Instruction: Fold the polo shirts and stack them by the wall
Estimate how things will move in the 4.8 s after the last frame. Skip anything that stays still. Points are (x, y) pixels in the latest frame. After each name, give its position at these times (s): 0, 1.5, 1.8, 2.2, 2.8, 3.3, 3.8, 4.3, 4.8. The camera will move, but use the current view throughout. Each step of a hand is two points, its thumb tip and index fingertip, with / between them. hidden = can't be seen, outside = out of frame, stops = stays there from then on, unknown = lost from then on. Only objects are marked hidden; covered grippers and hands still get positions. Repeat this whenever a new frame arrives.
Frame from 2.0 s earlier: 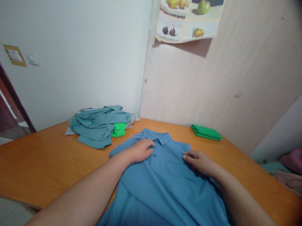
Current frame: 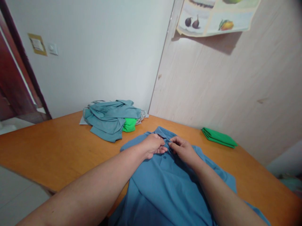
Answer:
left hand: (166, 145)/(165, 142) (168, 142)/(166, 141) (170, 141)/(167, 141) (171, 141)/(168, 141) (168, 142)/(167, 143) (166, 145)/(167, 145) (166, 145)/(167, 146) (168, 146)/(174, 145) (165, 143)/(165, 140)
right hand: (168, 143)/(170, 144) (170, 142)/(171, 144) (171, 142)/(171, 143) (172, 141)/(173, 142) (171, 140)/(172, 144) (169, 143)/(171, 143) (170, 143)/(170, 145) (171, 138)/(173, 141) (181, 139)/(182, 136)

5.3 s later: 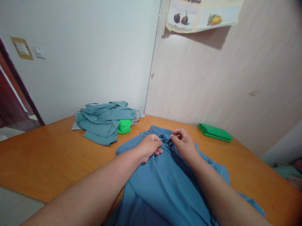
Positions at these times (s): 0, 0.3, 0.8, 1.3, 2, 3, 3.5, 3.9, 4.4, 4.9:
right hand: (171, 135)/(173, 134) (167, 140)/(168, 145) (165, 144)/(164, 146) (166, 145)/(166, 147) (165, 142)/(165, 144) (171, 135)/(173, 138) (165, 146)/(167, 147) (164, 148)/(167, 148) (164, 147)/(168, 149) (167, 144)/(169, 148)

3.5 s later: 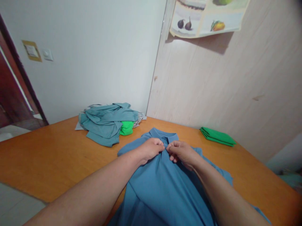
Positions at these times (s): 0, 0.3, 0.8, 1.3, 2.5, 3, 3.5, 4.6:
left hand: (164, 150)/(164, 151) (164, 150)/(164, 150) (165, 150)/(164, 151) (166, 152)/(167, 151) (165, 154)/(167, 147) (155, 151)/(155, 152) (150, 128)/(151, 129) (149, 129)/(149, 129)
right hand: (167, 150)/(169, 150) (166, 151)/(168, 151) (166, 150)/(170, 152) (169, 147)/(171, 151) (187, 136)/(184, 142) (184, 153)/(186, 152) (165, 151)/(164, 144) (176, 146)/(177, 150)

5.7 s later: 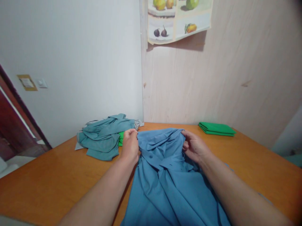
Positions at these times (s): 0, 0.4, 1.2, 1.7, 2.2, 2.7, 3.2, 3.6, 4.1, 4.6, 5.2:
left hand: (138, 132)/(137, 131) (161, 150)/(160, 145) (144, 138)/(148, 138) (148, 140)/(150, 139) unknown
right hand: (181, 132)/(184, 138) (181, 130)/(185, 138) (189, 128)/(191, 134) (184, 130)/(186, 136) (180, 132)/(179, 137) (168, 141)/(166, 141) (167, 146)/(162, 138) (173, 142)/(175, 145) (173, 136)/(170, 141) (176, 131)/(171, 138) (168, 142)/(170, 136)

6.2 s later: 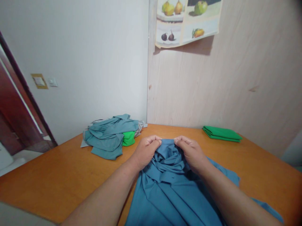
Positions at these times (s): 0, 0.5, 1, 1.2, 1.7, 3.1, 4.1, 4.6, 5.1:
blue polo shirt: (173, 185) (172, 184) (173, 184) (173, 185) (173, 186) (177, 194) (175, 190) (173, 185) (172, 183)
left hand: (161, 142)/(162, 147) (161, 142)/(163, 146) (159, 139)/(159, 145) (158, 138)/(158, 144) (153, 137)/(153, 144) (169, 168)/(169, 162) (175, 157)/(171, 145) (157, 139)/(158, 143) (165, 147)/(165, 140)
right hand: (175, 140)/(177, 147) (177, 139)/(177, 144) (178, 139)/(178, 144) (177, 139)/(177, 144) (175, 142)/(176, 149) (179, 152)/(184, 153) (177, 141)/(174, 140) (183, 151)/(181, 149) unknown

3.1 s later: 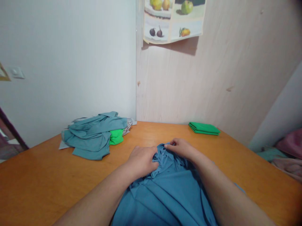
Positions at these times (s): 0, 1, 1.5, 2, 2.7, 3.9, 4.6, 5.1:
blue polo shirt: (165, 187) (162, 183) (161, 179) (159, 177) (160, 177) (157, 180) (160, 179) (155, 181)
left hand: (157, 164)/(157, 158) (163, 152)/(159, 141) (146, 136)/(147, 140) (153, 143)/(153, 136) (159, 147)/(159, 148) (144, 132)/(142, 132) (152, 140)/(153, 143) (141, 131)/(139, 133)
right hand: (167, 148)/(171, 148) (165, 136)/(162, 136) (171, 146)/(169, 144) unknown

